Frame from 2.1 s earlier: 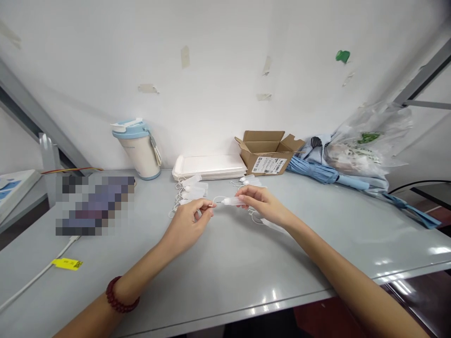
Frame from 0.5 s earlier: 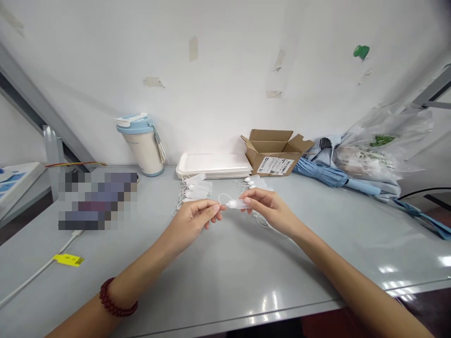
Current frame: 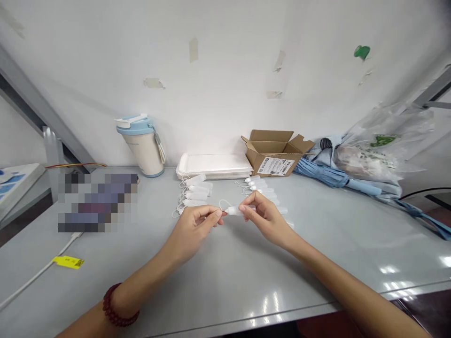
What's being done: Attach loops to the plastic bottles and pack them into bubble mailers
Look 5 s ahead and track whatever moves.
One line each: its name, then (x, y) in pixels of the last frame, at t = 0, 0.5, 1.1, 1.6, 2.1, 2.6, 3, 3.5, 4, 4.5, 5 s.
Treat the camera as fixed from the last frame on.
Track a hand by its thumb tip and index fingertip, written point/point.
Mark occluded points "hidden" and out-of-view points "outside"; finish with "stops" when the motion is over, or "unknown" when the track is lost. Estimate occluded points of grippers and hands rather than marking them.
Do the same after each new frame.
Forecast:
small translucent bottle with white cap and loop: (237, 211) (238, 212) (241, 209) (230, 204) (202, 188) stops
small translucent bottle with white cap and loop: (279, 210) (279, 210) (279, 210) (279, 210) (279, 210) (279, 212) (273, 202) (243, 210) (240, 212) (243, 205) (244, 206)
left hand: (223, 210)/(225, 225) (225, 212)/(226, 227) (223, 206)/(226, 218) (215, 202)/(214, 211) (187, 186)/(188, 187) (194, 188)/(192, 180) (213, 201)/(214, 196) (222, 205)/(225, 207) (221, 203)/(224, 210) stops
right hand: (241, 205)/(244, 210) (240, 211)/(240, 209) (243, 210)/(243, 207) (241, 209)/(240, 201) (274, 188)/(273, 191) (281, 216)/(278, 213) (267, 204)/(267, 202) (246, 216)/(245, 213) (244, 216)/(241, 212) (244, 210)/(242, 207) (245, 209)/(242, 206)

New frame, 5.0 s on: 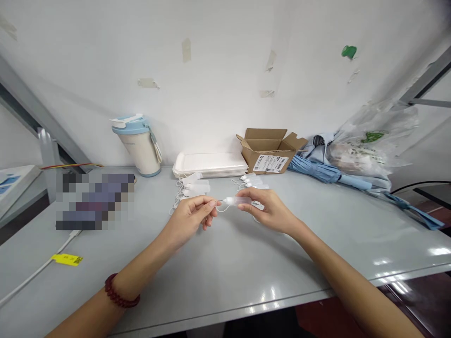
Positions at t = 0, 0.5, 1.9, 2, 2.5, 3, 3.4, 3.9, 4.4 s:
small translucent bottle with white cap and loop: (237, 201) (236, 200) (231, 204) (231, 205) (231, 206) (232, 204) (232, 210) (231, 207) (230, 214)
left hand: (218, 202)/(221, 209) (218, 202)/(222, 209) (216, 204)/(217, 216) (216, 205)/(216, 218) (217, 211)/(220, 220) (218, 208)/(219, 216) (218, 214)/(221, 224) (220, 208)/(219, 215) (219, 214)/(217, 224)
right hand: (239, 205)/(236, 202) (239, 205)/(236, 202) (235, 209)/(231, 203) (236, 209)/(230, 203) (236, 210)/(228, 206) (237, 208)/(230, 203) (238, 211)/(229, 208) (236, 211)/(229, 206) (234, 213)/(225, 210)

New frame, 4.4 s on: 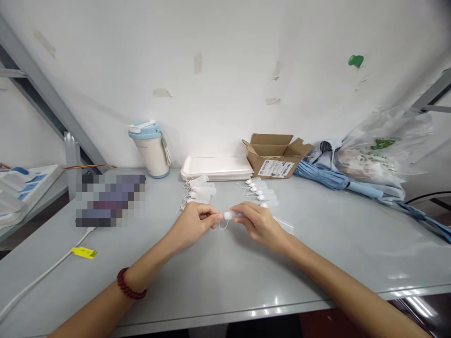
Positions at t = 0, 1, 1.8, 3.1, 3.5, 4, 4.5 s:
small translucent bottle with white cap and loop: (235, 216) (199, 194) (202, 197) hidden hidden hidden hidden
small translucent bottle with white cap and loop: hidden (280, 224) (278, 205) (244, 203) (241, 207) (240, 209) (237, 213)
left hand: (224, 215)/(221, 225) (188, 187)/(188, 193) (191, 188)/(192, 185) (224, 208)/(223, 214) (225, 210)/(224, 213) (223, 211)/(224, 217) (224, 214)/(224, 220)
right hand: (238, 215)/(229, 212) (273, 228)/(280, 223) (273, 211)/(280, 211) (244, 208)/(242, 203) (243, 211)/(239, 206) (244, 211)/(237, 208) (244, 214)/(233, 211)

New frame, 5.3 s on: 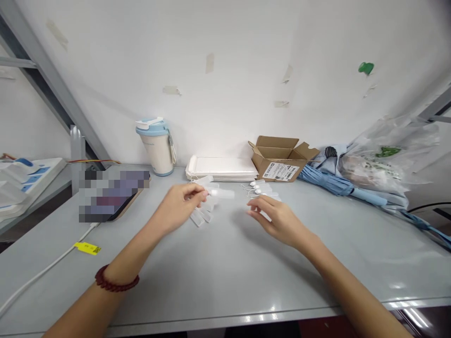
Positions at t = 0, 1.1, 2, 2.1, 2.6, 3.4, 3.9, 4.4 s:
small translucent bottle with white cap and loop: (222, 193) (201, 214) hidden hidden hidden hidden hidden hidden
small translucent bottle with white cap and loop: hidden (286, 231) (246, 222) (245, 225) (244, 228) (239, 233) stops
left hand: (209, 193)/(208, 201) (193, 207)/(180, 218) (225, 215)/(228, 216) (225, 215)/(228, 220) (229, 214)/(224, 222) (232, 213)/(228, 224) (236, 216)/(228, 224) (234, 213)/(231, 222)
right hand: (250, 213)/(247, 209) (278, 236)/(282, 231) (243, 224)/(238, 224) (242, 224)/(237, 225) (239, 223)/(243, 235) (235, 226)/(235, 241) (233, 226)/(231, 240) (233, 221)/(226, 236)

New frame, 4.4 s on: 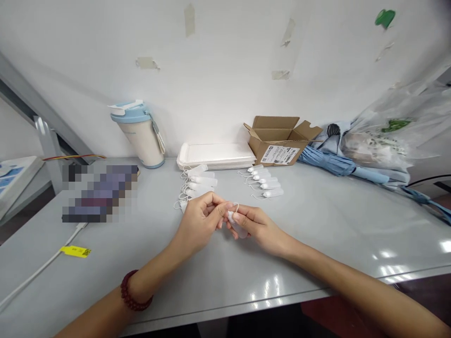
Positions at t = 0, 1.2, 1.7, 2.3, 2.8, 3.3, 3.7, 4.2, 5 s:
small translucent bottle with white cap and loop: (237, 223) (240, 210) (241, 214) (241, 210) (209, 187) (202, 193) (202, 193) hidden hidden
small translucent bottle with white cap and loop: (273, 192) (273, 192) (273, 192) (273, 192) (273, 192) (273, 192) (265, 199) (250, 204) (243, 213)
left hand: (231, 204)/(229, 214) (231, 204)/(230, 211) (237, 211)/(234, 222) (233, 208)/(232, 215) (194, 187)/(187, 199) (188, 185)/(176, 201) (193, 179)/(187, 193) (214, 201)/(215, 201) (219, 199)/(220, 208)
right hand: (230, 213)/(224, 228) (238, 205)/(247, 222) (238, 210)/(246, 226) (242, 203)/(236, 205) (255, 190)/(253, 186) (277, 192)/(272, 190) (269, 201)/(263, 199) (249, 208)/(244, 202) (241, 217)/(238, 211)

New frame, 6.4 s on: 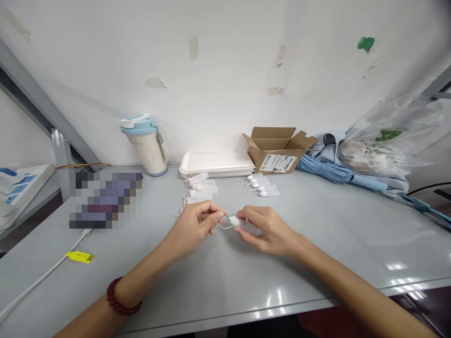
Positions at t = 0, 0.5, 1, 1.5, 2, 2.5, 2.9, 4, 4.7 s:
small translucent bottle with white cap and loop: (240, 223) (240, 228) (238, 225) (240, 219) (236, 218) (235, 221) (235, 221) (193, 185) (202, 199)
left hand: (224, 213)/(224, 222) (227, 222)/(225, 231) (226, 218)/(223, 228) (223, 212)/(220, 224) (223, 207)/(219, 224) (227, 215)/(218, 227) (228, 216)/(220, 228) (176, 179)/(170, 189) (186, 189)/(180, 203)
right hand: (239, 230)/(238, 226) (239, 235)/(240, 233) (236, 231)/(235, 227) (236, 226)/(235, 218) (235, 227)/(234, 220) (233, 227)/(233, 222) (232, 228)/(232, 224) (251, 202)/(246, 200) (266, 195)/(261, 191)

